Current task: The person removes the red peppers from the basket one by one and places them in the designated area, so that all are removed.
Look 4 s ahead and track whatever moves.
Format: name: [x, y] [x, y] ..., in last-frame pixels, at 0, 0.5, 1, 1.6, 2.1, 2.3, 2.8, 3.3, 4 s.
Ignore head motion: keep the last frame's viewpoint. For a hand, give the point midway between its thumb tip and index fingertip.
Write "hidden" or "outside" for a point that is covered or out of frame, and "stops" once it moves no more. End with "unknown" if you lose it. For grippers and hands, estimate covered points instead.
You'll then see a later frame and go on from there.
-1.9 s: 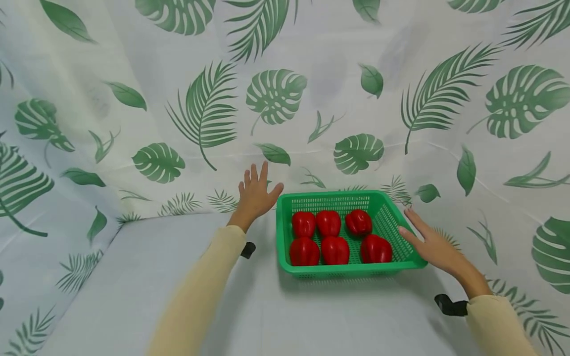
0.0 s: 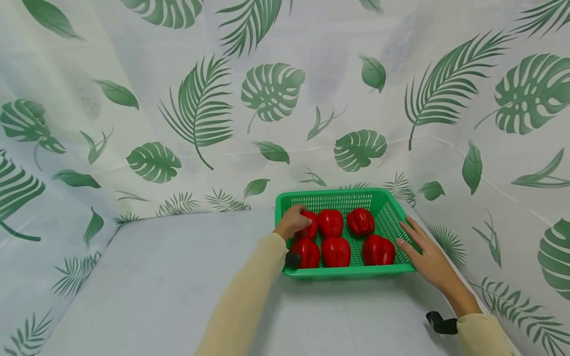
red bell pepper: [306, 224] [309, 222] [302, 208] [274, 200] [259, 211] [257, 217] [254, 225] stops
left hand: [319, 215] [321, 211] [312, 196] [281, 190] [267, 201] [265, 206] [263, 214] [262, 215] [252, 197]

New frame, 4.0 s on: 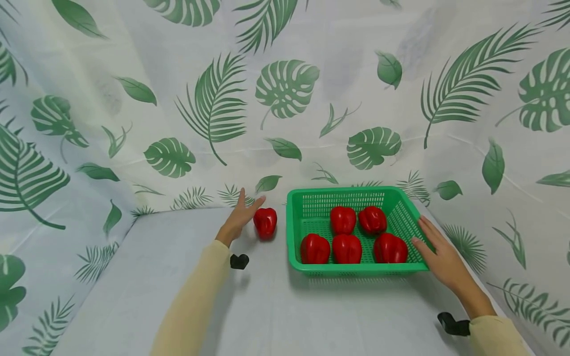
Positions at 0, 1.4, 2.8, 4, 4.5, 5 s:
red bell pepper: [314, 249] [314, 249] [330, 250] [285, 219] [265, 238] [262, 255]
left hand: [264, 193] [324, 196] [340, 240] [293, 206] [273, 224] [272, 242]

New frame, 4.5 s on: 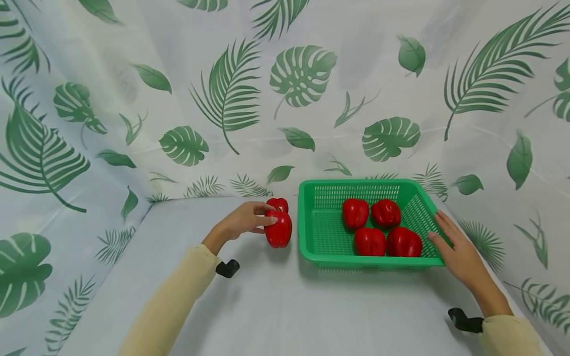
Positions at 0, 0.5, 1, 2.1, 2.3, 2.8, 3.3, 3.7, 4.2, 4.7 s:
red bell pepper: [278, 228] [275, 246] [272, 251] [270, 244] stops
left hand: [285, 215] [283, 234] [282, 238] [297, 176] [304, 169] [322, 165] [336, 165] [352, 172] [365, 184] [368, 200]

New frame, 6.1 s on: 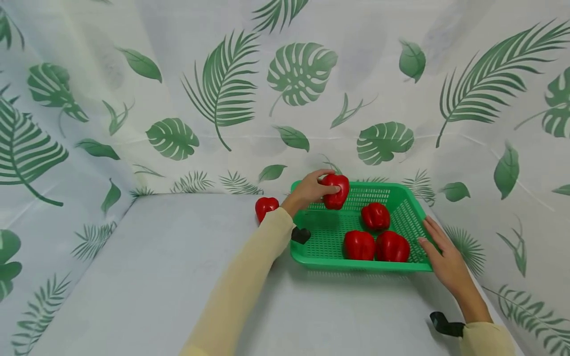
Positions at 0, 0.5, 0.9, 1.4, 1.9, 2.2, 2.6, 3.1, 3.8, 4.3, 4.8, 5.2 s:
red bell pepper: [335, 191] [312, 177] [285, 175] [247, 188] [237, 205] [238, 210] [241, 211] stops
left hand: [346, 181] [323, 167] [294, 165] [257, 178] [246, 196] [247, 201] [250, 202] [245, 190] [264, 165] [297, 162] [331, 170] [353, 187]

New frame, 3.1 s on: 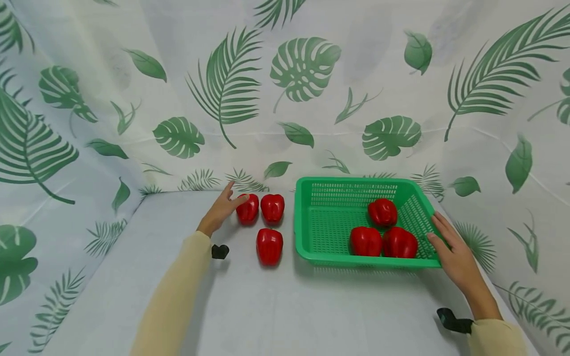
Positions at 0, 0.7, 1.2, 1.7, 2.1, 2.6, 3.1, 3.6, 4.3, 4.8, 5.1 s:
red bell pepper: [365, 242] [365, 242] [365, 242] [365, 242] [365, 242] [365, 242] [365, 242] [365, 242] [362, 221] [351, 208] [335, 200]
left hand: [251, 188] [269, 162] [301, 159] [336, 166] [358, 183] [377, 205] [381, 228] [376, 236] [373, 211] [358, 198] [342, 190]

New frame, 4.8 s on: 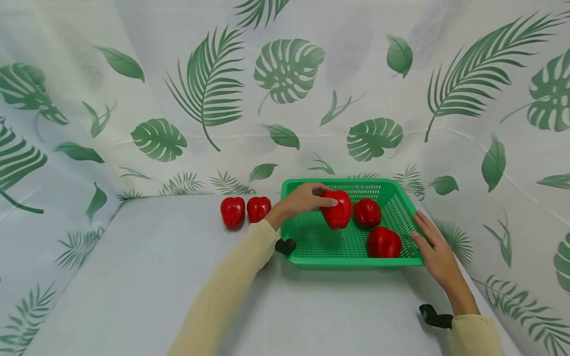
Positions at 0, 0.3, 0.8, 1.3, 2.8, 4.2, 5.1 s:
red bell pepper: [337, 209] [321, 202] [291, 199] [257, 206] [227, 246] stops
left hand: [344, 198] [328, 191] [299, 185] [264, 192] [236, 233] [234, 180] [296, 160]

